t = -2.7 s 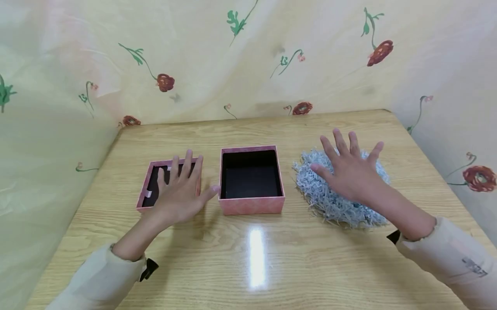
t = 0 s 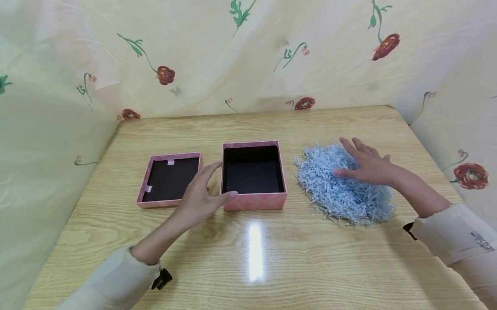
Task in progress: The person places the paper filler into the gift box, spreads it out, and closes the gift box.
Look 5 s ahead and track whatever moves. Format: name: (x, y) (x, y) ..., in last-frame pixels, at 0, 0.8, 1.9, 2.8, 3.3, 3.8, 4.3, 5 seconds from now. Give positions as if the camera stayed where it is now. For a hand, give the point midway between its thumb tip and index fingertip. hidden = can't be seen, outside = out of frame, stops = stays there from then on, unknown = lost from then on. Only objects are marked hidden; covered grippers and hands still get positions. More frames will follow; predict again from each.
light blue shredded paper filler: (344, 185) (344, 185) (343, 183) (343, 183) (346, 173) (350, 163) (355, 156) (361, 150)
right hand: (346, 154) (340, 164) (342, 173) (347, 167) (354, 155) (360, 145) (362, 140) (367, 132)

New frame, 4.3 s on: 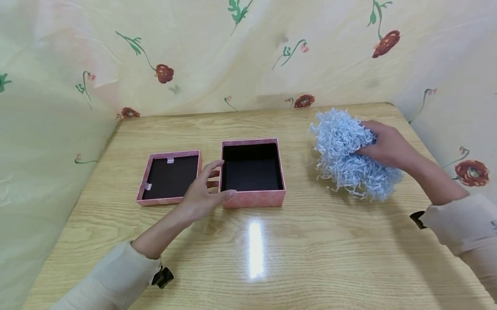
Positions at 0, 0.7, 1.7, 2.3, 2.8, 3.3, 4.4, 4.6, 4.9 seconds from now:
light blue shredded paper filler: (354, 156) (360, 150) (375, 127) (371, 119) (355, 115) (334, 118) (314, 120) (309, 122) (299, 127)
right hand: (361, 140) (366, 132) (383, 106) (380, 100) (359, 99) (339, 101) (319, 103) (315, 104) (306, 107)

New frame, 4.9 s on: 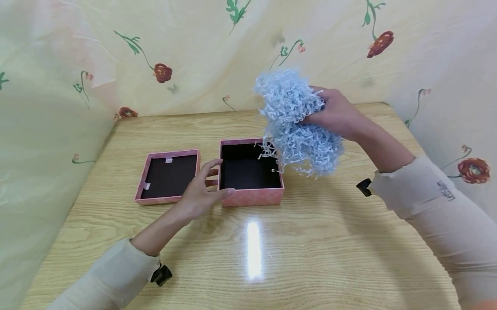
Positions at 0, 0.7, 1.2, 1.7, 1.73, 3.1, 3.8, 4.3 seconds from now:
light blue shredded paper filler: (297, 125) (279, 136) (267, 142) (256, 147) (256, 147) (248, 161) (243, 163) (242, 168)
right hand: (303, 106) (286, 119) (275, 129) (263, 134) (262, 135) (250, 150) (245, 156) (247, 164)

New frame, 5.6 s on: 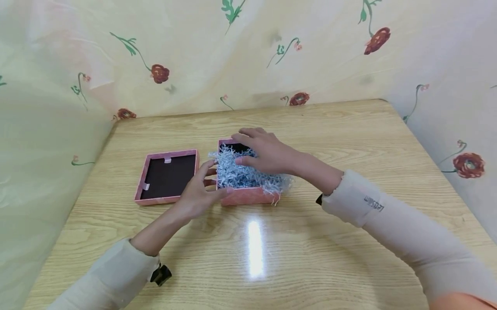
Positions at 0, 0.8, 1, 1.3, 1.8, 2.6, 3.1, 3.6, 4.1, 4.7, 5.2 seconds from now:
right hand: (241, 149) (249, 148) (248, 150) (247, 156) (238, 165) (237, 170) (251, 155) (274, 146) (289, 154) (280, 169) (261, 158)

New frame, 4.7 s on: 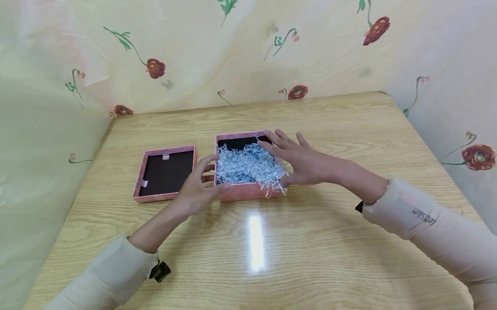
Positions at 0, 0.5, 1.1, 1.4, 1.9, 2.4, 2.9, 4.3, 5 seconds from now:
right hand: (278, 163) (258, 152) (244, 158) (256, 149) (280, 135) (283, 134) (278, 145) (247, 146) (263, 133)

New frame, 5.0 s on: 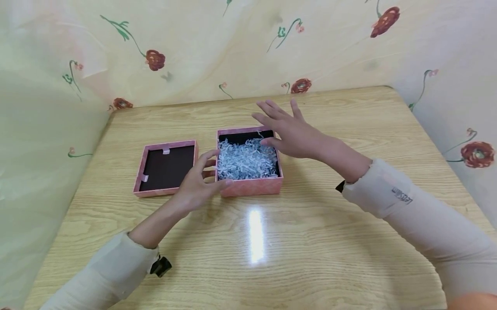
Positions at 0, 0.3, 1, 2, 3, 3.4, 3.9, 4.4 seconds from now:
right hand: (265, 130) (266, 127) (255, 153) (256, 132) (240, 132) (231, 133) (216, 133) (192, 128)

